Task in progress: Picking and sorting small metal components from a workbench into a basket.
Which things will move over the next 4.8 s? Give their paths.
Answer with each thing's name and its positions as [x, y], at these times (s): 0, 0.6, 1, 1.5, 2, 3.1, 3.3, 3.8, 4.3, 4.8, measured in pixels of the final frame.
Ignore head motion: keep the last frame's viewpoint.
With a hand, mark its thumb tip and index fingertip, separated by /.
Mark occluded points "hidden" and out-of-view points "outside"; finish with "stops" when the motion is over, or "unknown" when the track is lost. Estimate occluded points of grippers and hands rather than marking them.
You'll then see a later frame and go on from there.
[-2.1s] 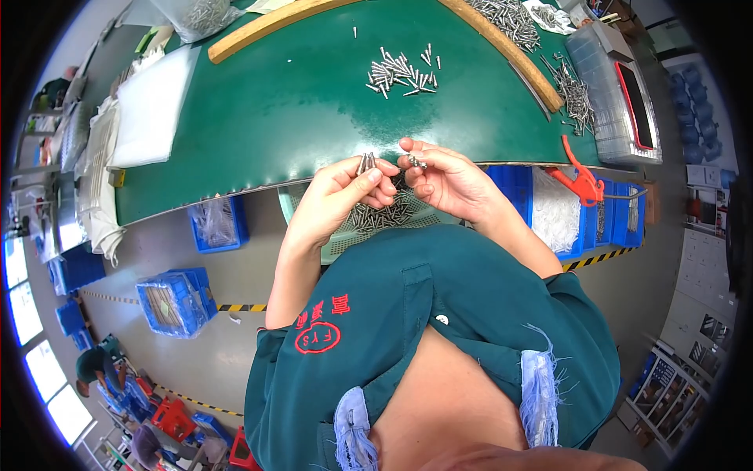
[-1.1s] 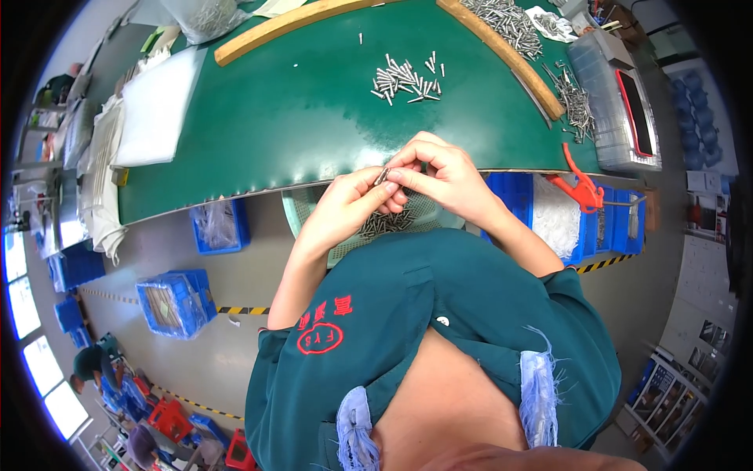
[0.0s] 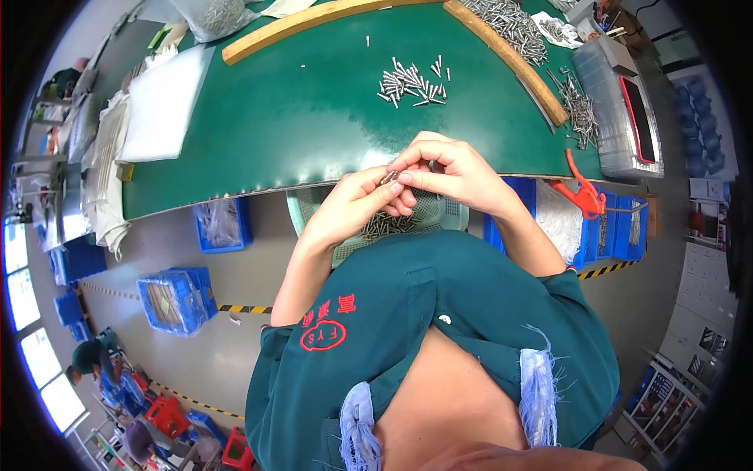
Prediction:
bunch of small metal pins: [389, 178] [420, 144] [413, 155] hidden hidden hidden hidden hidden hidden hidden
bunch of small metal pins: hidden hidden hidden hidden [386, 90] [410, 143] stops
left hand: [399, 181]/[412, 186] [390, 190]/[399, 175] [352, 170]/[361, 159] [367, 118]/[368, 111] [369, 83]/[377, 77] [386, 155]/[402, 135] [377, 149]/[387, 132] [391, 153]/[392, 143] [395, 158]/[398, 149] [398, 157]/[402, 148]
right hand: [406, 177]/[397, 170] [423, 133]/[417, 142] [422, 144]/[412, 152] [436, 113]/[432, 102] [429, 119]/[436, 112] [422, 152]/[428, 139] [406, 158]/[411, 136] [421, 160]/[425, 134] [432, 152]/[433, 143] [432, 148]/[436, 141]

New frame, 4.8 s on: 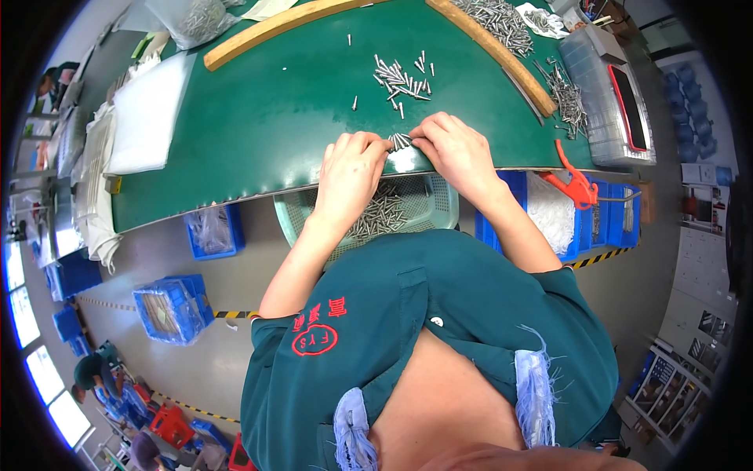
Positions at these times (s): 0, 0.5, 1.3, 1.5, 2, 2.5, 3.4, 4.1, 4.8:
bunch of small metal pins: [399, 142] [397, 139] [401, 125] [404, 130] [396, 137] [383, 148] [392, 144] [395, 154] [400, 173]
left hand: [384, 155]/[388, 146] [384, 154]/[388, 145] [403, 146]/[407, 129] [401, 150]/[407, 134] [387, 155]/[393, 138] [372, 161]/[369, 145] [374, 154]/[368, 148] [389, 180]/[405, 183] [398, 178]/[415, 182]
right hand: [419, 144]/[422, 137] [416, 138]/[414, 127] [443, 90]/[437, 87] [494, 27]/[492, 25] [420, 112]/[412, 99] [413, 139]/[404, 131] [394, 155]/[394, 133] [403, 161]/[400, 151] [416, 179]/[401, 155]

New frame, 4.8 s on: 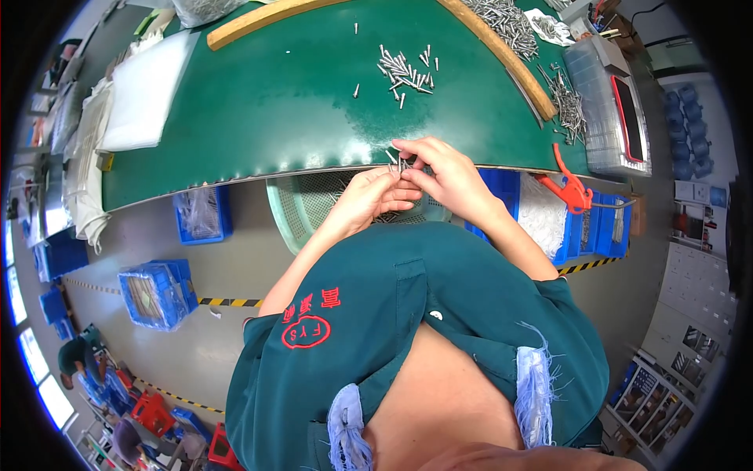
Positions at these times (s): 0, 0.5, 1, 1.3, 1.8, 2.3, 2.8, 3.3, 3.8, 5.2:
bunch of small metal pins: [397, 165] [395, 147] [393, 135] [393, 137] [394, 138] [389, 136] [391, 137] [422, 126] hidden hidden
left hand: [394, 170]/[410, 175] [391, 147]/[407, 160] [393, 139]/[404, 144] [395, 141]/[405, 147] [393, 142]/[406, 148] [393, 136]/[405, 142] [393, 140]/[405, 148] [393, 152]/[403, 146] [377, 141]/[373, 124] [395, 106]/[393, 98]
right hand: [412, 171]/[399, 147] [406, 155]/[396, 122] [406, 137]/[398, 108] [405, 141]/[395, 114] [406, 140]/[396, 113] [429, 133]/[415, 121] [409, 134]/[400, 129] [428, 114]/[413, 119] [445, 92]/[438, 84] [415, 132]/[423, 126]

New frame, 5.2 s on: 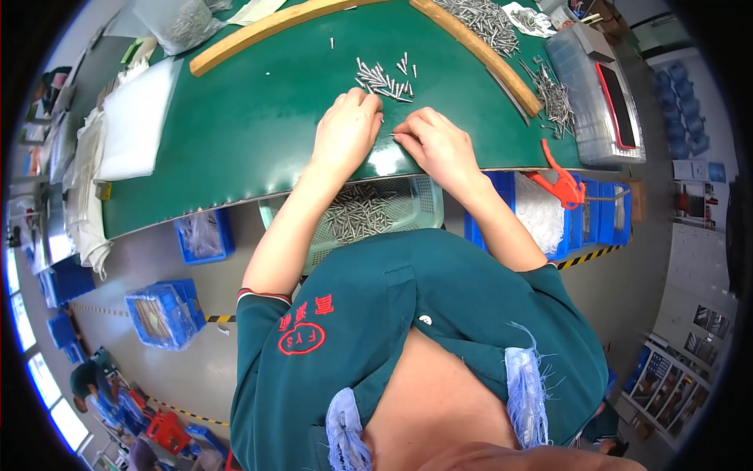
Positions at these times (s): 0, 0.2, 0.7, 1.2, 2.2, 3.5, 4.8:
bunch of small metal pins: hidden [387, 130] [391, 137] [386, 139] [397, 145] [400, 184] [404, 163]
left hand: [378, 117]/[376, 109] [379, 135]/[374, 129] [354, 114]/[357, 98] [377, 149]/[376, 135] [396, 155]/[391, 139] [390, 180]/[404, 184] [379, 192]/[386, 182]
right hand: [399, 141]/[407, 134] [400, 143]/[409, 133] [395, 150]/[390, 122] [400, 146]/[408, 135] [453, 31]/[458, 23] [401, 194]/[393, 174] [406, 151]/[395, 156]

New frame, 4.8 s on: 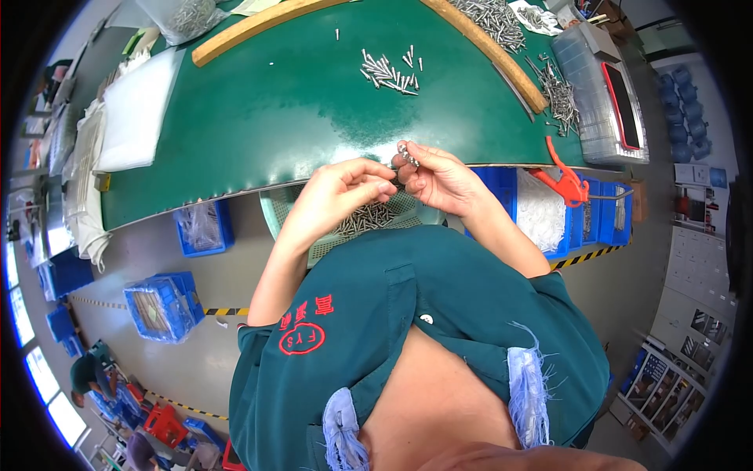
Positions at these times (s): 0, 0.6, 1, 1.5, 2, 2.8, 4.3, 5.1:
bunch of small metal pins: hidden hidden [394, 85] [384, 121] [378, 134] [384, 141] [384, 167] [383, 152]
left hand: [382, 185]/[389, 175] [361, 120]/[362, 111] [384, 95]/[383, 86] [373, 128]/[369, 114] [363, 147]/[363, 126] [368, 152]/[365, 144] [384, 171]/[397, 167] [378, 156]/[379, 155]
right hand: [410, 144]/[398, 149] [414, 121]/[412, 114] [407, 101]/[412, 92] [395, 131]/[398, 121] [379, 144]/[386, 128] [380, 152]/[385, 134] [402, 171]/[387, 140] [395, 155]/[383, 129]

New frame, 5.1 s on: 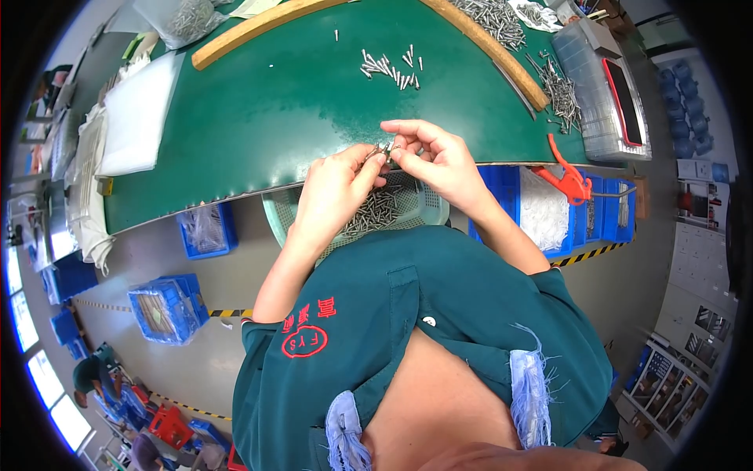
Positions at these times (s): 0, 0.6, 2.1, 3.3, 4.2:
bunch of small metal pins: hidden hidden [375, 66] [377, 114] [379, 129]
left hand: [379, 156]/[381, 155] [381, 154]/[387, 160] [336, 130]/[342, 123] [364, 126]/[368, 111] [356, 134]/[360, 125]
right hand: [396, 155]/[384, 128] [392, 150]/[381, 141] [380, 169]/[372, 175] [385, 123]/[384, 103] [384, 141]/[383, 121]

